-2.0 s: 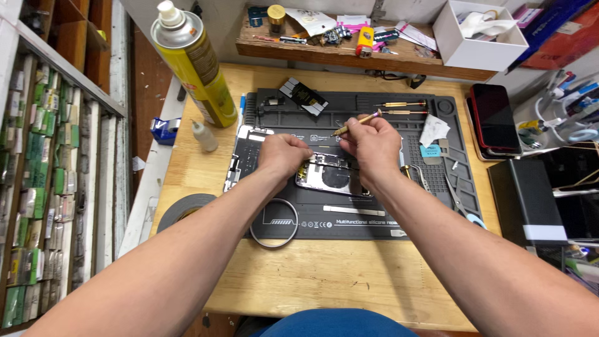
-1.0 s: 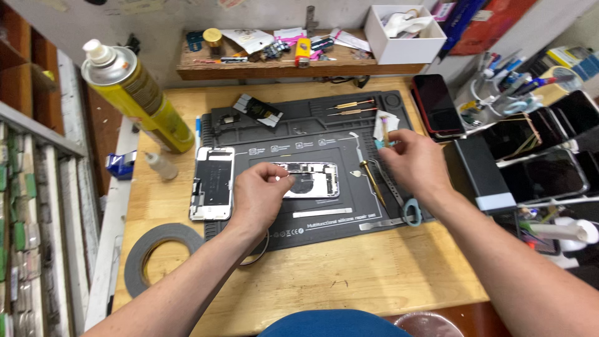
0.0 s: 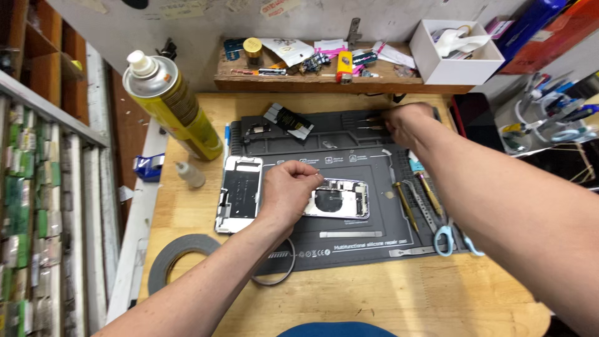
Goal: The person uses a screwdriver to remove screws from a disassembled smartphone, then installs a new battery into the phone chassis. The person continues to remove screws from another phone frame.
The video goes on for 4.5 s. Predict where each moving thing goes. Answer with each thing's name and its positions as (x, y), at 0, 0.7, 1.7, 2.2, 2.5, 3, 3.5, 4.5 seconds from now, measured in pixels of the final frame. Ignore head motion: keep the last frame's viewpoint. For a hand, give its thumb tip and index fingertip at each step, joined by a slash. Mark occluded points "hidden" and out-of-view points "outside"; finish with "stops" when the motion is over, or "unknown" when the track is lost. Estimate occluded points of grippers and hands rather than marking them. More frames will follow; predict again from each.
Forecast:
copper screwdriver with red band: (373, 126) (373, 126) (376, 124) (377, 117) (407, 123) (387, 142) (367, 155) (366, 155)
left hand: (322, 178)/(318, 178) (338, 182)/(333, 180) (328, 189)/(324, 188) (324, 183)/(321, 184) (339, 183)/(336, 183) (350, 186)/(345, 186) (335, 187)/(329, 186) (332, 189)/(326, 187)
right hand: (384, 108)/(389, 115) (399, 187)/(412, 186) (391, 115)/(400, 114) (406, 107)/(402, 109) (397, 121)/(403, 125) (383, 139)/(394, 122) (358, 153)/(386, 117) (354, 157)/(380, 120)

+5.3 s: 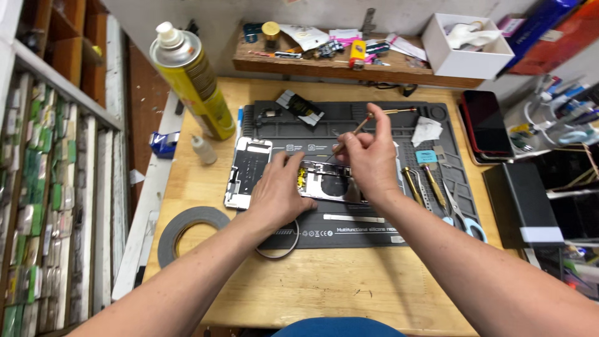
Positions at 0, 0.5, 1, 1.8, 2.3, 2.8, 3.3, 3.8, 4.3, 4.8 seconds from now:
copper screwdriver with red band: (352, 135) (354, 131) (352, 132) (345, 128) (341, 131) (340, 132) (343, 133) (348, 135) stops
left hand: (313, 207)/(300, 151) (317, 200)/(308, 155) (315, 156)/(303, 153) (318, 160)/(306, 155) stops
right hand: (347, 134)/(369, 104) (346, 134)/(373, 102) (343, 133)/(354, 121) (335, 138)/(357, 104) (332, 140)/(353, 106) (332, 141)/(352, 106) (333, 139)/(356, 106) (338, 140)/(364, 115) stops

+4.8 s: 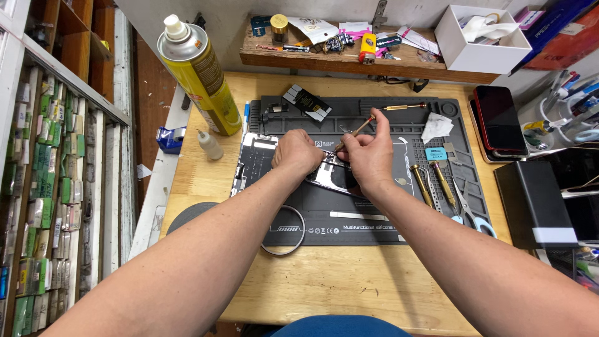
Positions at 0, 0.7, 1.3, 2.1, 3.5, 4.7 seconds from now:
copper screwdriver with red band: (357, 131) (358, 131) (358, 131) (355, 130) (351, 130) (329, 133)
right hand: (346, 136)/(372, 110) (346, 136)/(373, 109) (349, 135)/(376, 108) (344, 136)/(369, 105) (342, 138)/(365, 105) (328, 139)/(333, 129)

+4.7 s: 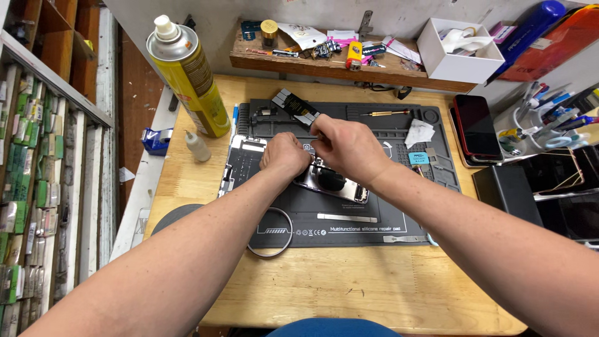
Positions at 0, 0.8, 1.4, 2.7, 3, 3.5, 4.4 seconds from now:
copper screwdriver with red band: (316, 137) (312, 143) (316, 147) (369, 184) (352, 180) stops
left hand: (307, 158)/(300, 153) (305, 156)/(300, 152) (306, 160)/(300, 154) (336, 190)/(311, 164) (336, 192)/(311, 163) (333, 194)/(308, 161) (294, 157)/(288, 145)
right hand: (316, 142)/(320, 133) (317, 148)/(310, 130) (319, 148)/(310, 131) (367, 168)/(368, 178) (343, 213)/(350, 162) stops

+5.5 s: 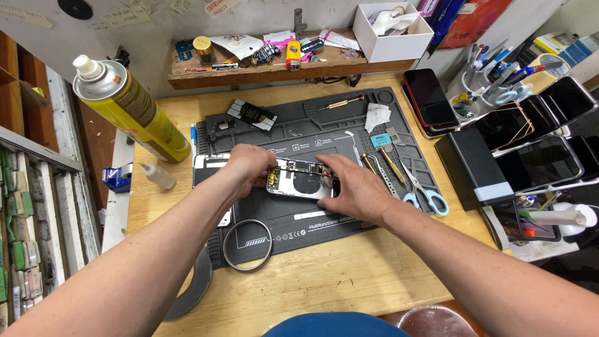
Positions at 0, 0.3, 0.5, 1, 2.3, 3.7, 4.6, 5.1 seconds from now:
open smartphone chassis: (301, 180) (304, 181) (307, 182) (301, 183) (302, 185) (296, 172) (304, 193) (304, 196)
copper screwdriver with red band: (325, 173) (329, 173) (334, 144) (309, 162) (322, 153) (310, 168) (322, 141) (325, 141)
left hand: (275, 161)/(278, 161) (276, 166)/(276, 167) (275, 166)/(275, 168) (275, 168)/(274, 168) (266, 167)/(263, 167) (289, 150)/(284, 145) (298, 156)/(300, 144) (301, 154)/(300, 145)
right hand: (322, 205)/(319, 153) (319, 189)/(322, 160) (331, 141)/(328, 153) (306, 152)/(301, 163) (332, 138)/(322, 153) (290, 196)/(308, 147) (301, 149)/(303, 152) (306, 150)/(308, 156)

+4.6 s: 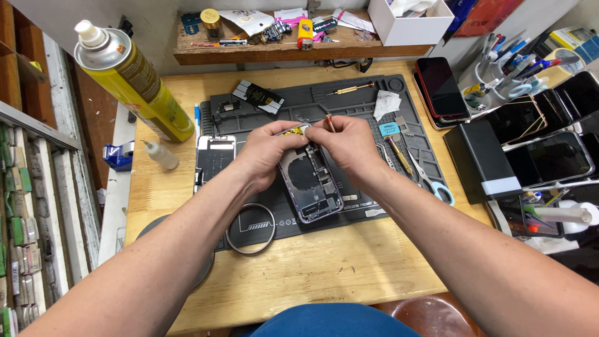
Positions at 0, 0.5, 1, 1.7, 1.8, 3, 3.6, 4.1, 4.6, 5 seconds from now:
open smartphone chassis: (309, 178) (308, 181) (302, 179) (301, 183) (301, 184) (293, 196) (284, 187) (281, 183) (293, 179) (295, 179)
copper screwdriver with red band: (330, 124) (334, 124) (334, 130) (314, 134) (316, 130) hidden (345, 103) (304, 93) (333, 91) (343, 82)
small yellow tape piece: (294, 131) (294, 131) (294, 131) (299, 139) (300, 140) (299, 144) (316, 110) (282, 93) hidden hidden
left hand: (305, 139)/(306, 127) (308, 137)/(307, 127) (308, 146)/(300, 127) (310, 152)/(301, 131) (312, 154)/(303, 134) (310, 162)/(308, 154) (278, 152)/(277, 149) (274, 145)/(273, 142) (283, 141)/(282, 139) (288, 139)/(285, 138)
right hand: (308, 132)/(310, 135) (314, 133)/(315, 139) (314, 136)/(317, 141) (312, 139)/(315, 135) (312, 135)/(317, 133) (302, 134)/(307, 128) (332, 111)/(333, 116) (307, 98)/(304, 92) (332, 96)/(329, 91) (331, 91)/(341, 84)

